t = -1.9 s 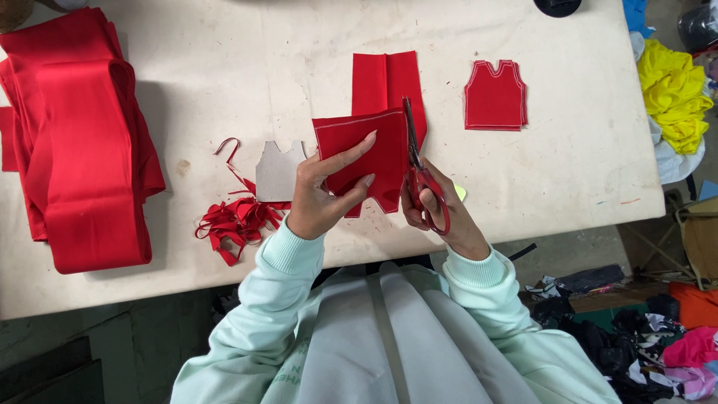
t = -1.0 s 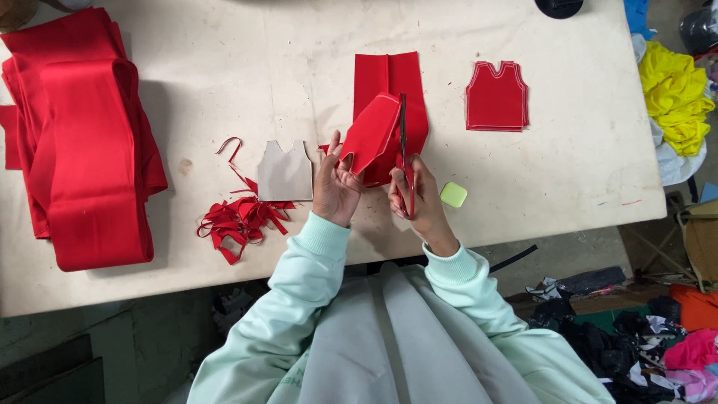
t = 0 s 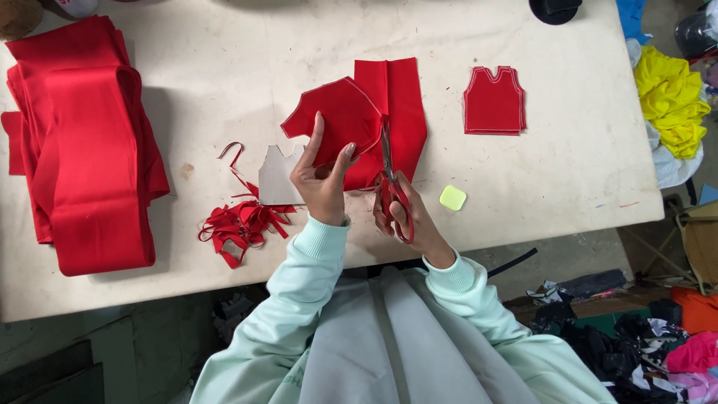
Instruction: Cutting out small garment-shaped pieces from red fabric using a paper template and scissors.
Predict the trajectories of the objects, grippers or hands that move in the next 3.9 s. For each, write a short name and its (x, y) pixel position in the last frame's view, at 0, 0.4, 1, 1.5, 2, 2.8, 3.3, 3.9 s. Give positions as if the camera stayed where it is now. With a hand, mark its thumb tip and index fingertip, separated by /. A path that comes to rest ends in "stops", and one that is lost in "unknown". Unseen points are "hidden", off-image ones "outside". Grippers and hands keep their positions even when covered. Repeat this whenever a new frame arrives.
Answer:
left hand: (356, 147)/(320, 119) (334, 150)/(322, 130) (341, 146)/(315, 124) (348, 153)/(324, 126) (347, 152)/(324, 123) (347, 151)/(323, 122) (345, 148)/(321, 119) (335, 147)/(317, 121)
right hand: (392, 203)/(373, 194) (392, 198)/(374, 193) (397, 198)/(370, 207) (407, 202)/(385, 201) (405, 205)/(391, 202) (403, 202)/(388, 203) (404, 199)/(388, 201) (404, 195)/(396, 197)

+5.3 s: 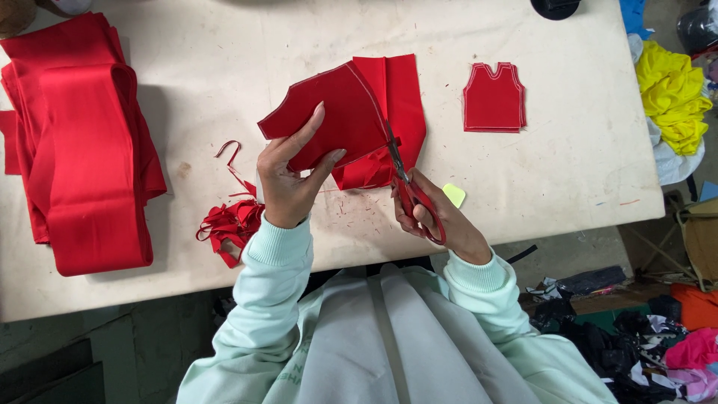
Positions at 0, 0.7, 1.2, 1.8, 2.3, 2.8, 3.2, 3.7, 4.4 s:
left hand: (340, 149)/(321, 111) (341, 151)/(322, 111) (343, 153)/(326, 115) (347, 153)/(330, 113) stops
right hand: (413, 210)/(397, 198) (410, 202)/(397, 196) (412, 203)/(402, 197) (409, 195)/(401, 195) (411, 206)/(397, 199) (409, 202)/(400, 197) (405, 197)/(398, 195) (408, 199)/(400, 196) (409, 200)/(396, 196)

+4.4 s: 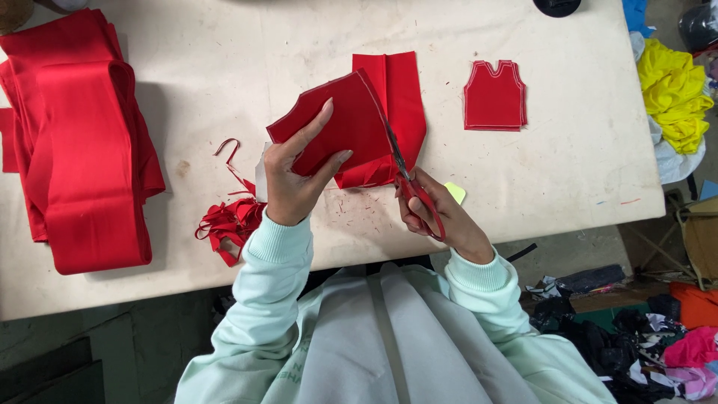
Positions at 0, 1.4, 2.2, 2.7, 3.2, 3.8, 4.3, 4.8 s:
red vest-shaped fabric cutout: (335, 126) (345, 129) (345, 134) (353, 139) (348, 138) (350, 139) (357, 145) (356, 143)
left hand: (350, 152)/(331, 106) (357, 160)/(344, 113) (361, 165)/(348, 117) (366, 171)/(355, 121) (363, 170)/(352, 121) (365, 171)/(354, 121) (371, 176)/(362, 126) (368, 174)/(358, 121)

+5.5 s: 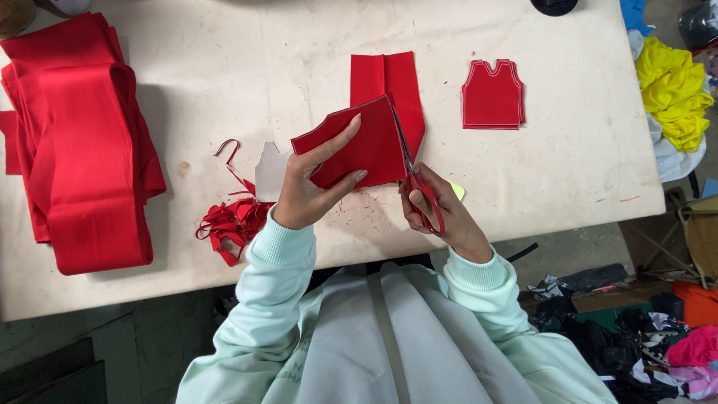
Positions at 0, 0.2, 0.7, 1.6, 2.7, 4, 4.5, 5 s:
red vest-shaped fabric cutout: (356, 145) (356, 145) (360, 148) (360, 150) (360, 151) (363, 159) stops
left hand: (371, 175)/(361, 121) (371, 176)/(362, 123) (375, 177)/(368, 125) (375, 180)/(370, 128) (375, 179)/(369, 128) (379, 186)/(377, 136) stops

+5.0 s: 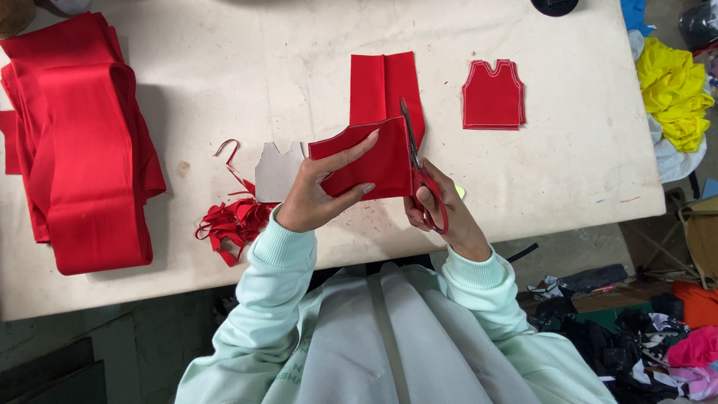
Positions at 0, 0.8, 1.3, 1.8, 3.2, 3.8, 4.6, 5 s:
red-handled scissors: (417, 168) (429, 140) (442, 129) (441, 132) (451, 125) (546, 68) (543, 65) (476, 94)
red vest-shaped fabric cutout: (365, 160) (361, 179) (369, 143) (369, 140) (373, 151) (481, 87) (491, 92) (491, 92)
creased red fabric panel: (384, 91) (384, 91) (384, 91) (384, 91) (384, 91) (384, 91) (384, 91) (383, 118)
left hand: (378, 191)/(379, 140) (365, 189)/(368, 147) (348, 156)/(343, 132) (341, 152)/(340, 128) (346, 161)/(345, 124) (352, 169)/(354, 139) (341, 171)/(343, 153) (355, 175)/(339, 166)
right hand: (419, 185)/(403, 186) (389, 176)/(411, 150) (384, 155)/(415, 132) (393, 152)/(421, 132) (397, 147)/(423, 131) (501, 92)/(528, 81) (516, 84)/(549, 82) (475, 115)/(494, 95)

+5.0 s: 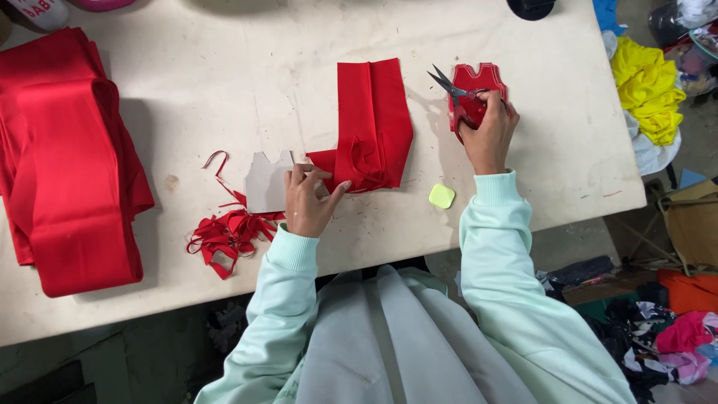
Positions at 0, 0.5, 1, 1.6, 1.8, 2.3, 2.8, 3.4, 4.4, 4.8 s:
red-handled scissors: (462, 98) (466, 138) (465, 145) stops
creased red fabric panel: (372, 127) (364, 131) (369, 131) (351, 137) (345, 122) (354, 138) (360, 132) (365, 144) (357, 102) (362, 98)
gray paper vest template: (270, 183) (270, 183) (270, 183) (270, 183) (270, 183) (270, 183) (269, 187) (338, 99) (382, 112) (384, 123)
thin red fabric trimmings: (362, 158) (362, 158) (362, 158) (374, 171) (344, 151) (171, 228) (177, 227) stops
left hand: (346, 182)/(330, 173) (332, 155)/(329, 155) (339, 170)/(338, 163) (334, 167)/(325, 145) (338, 172)/(338, 151) (334, 171)/(352, 153) (349, 174)/(353, 159) (356, 178)/(346, 150) (339, 194)/(325, 160) (367, 179)/(361, 142)
right hand: (461, 118)/(480, 99) (464, 151)/(482, 143) (449, 151)/(467, 128) (379, 159)/(368, 151) (348, 148)/(337, 141) (211, 244)/(175, 233) (284, 194)/(279, 151) (356, 100)/(359, 94) (390, 102)/(397, 96) (390, 114)/(403, 94)

